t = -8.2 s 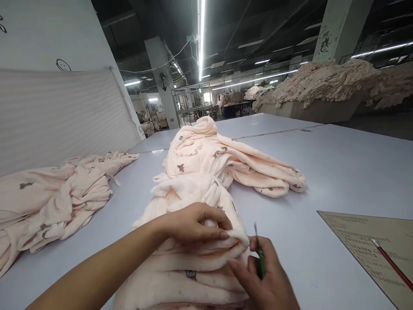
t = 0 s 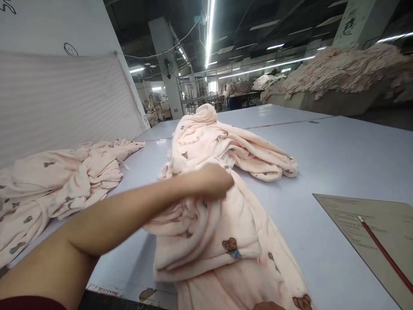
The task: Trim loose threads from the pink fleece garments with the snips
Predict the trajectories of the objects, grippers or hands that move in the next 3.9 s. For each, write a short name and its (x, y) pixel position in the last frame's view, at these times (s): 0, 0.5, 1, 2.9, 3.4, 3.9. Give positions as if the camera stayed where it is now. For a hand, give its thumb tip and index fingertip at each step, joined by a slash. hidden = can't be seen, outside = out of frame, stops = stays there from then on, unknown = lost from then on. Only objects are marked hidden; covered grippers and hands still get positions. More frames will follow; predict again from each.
green-handled thread snips: hidden hidden (248, 215) (253, 202) (252, 207) (250, 212)
pink fleece garment with bear print: (216, 241) (217, 229) (209, 221) (202, 220) stops
left hand: (221, 192)/(224, 194) (224, 194)/(228, 191) (221, 204)/(222, 197) (229, 194)/(220, 206) (231, 197)/(220, 208) (215, 186)/(220, 191)

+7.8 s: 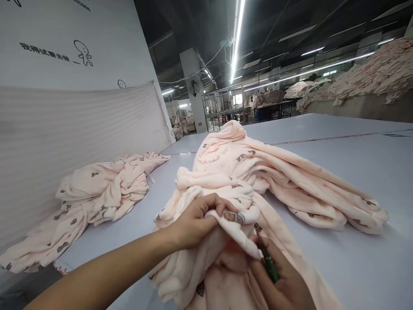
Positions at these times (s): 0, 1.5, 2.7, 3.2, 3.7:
green-handled thread snips: (267, 257) (225, 205) (284, 235) stops
pink fleece garment with bear print: (223, 250) (215, 219) (225, 247) stops
left hand: (224, 213)/(215, 211) (209, 144)/(214, 143) (238, 218)/(229, 225) (243, 224)/(235, 230) (235, 238)/(244, 234)
right hand: (250, 242)/(249, 234) (216, 208)/(216, 208) (274, 234)/(272, 238) unknown

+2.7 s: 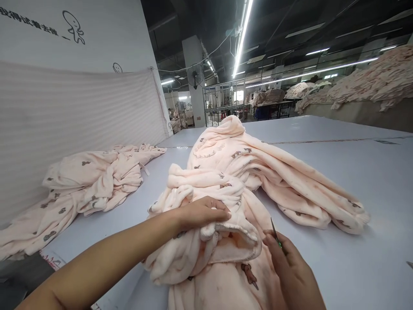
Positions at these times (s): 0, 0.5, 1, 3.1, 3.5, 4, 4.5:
green-handled thread snips: (277, 236) (276, 237) (276, 238) (269, 308) (330, 276) (337, 276) (335, 301)
pink fleece garment with bear print: (216, 245) (216, 246) (216, 246) (232, 240) (238, 234) (243, 239) (236, 261)
left hand: (232, 217)/(222, 224) (237, 223)/(228, 229) (228, 237)/(237, 233) (252, 178)/(252, 174) (220, 207)/(214, 193) (204, 232)/(207, 231) (181, 245)/(175, 222)

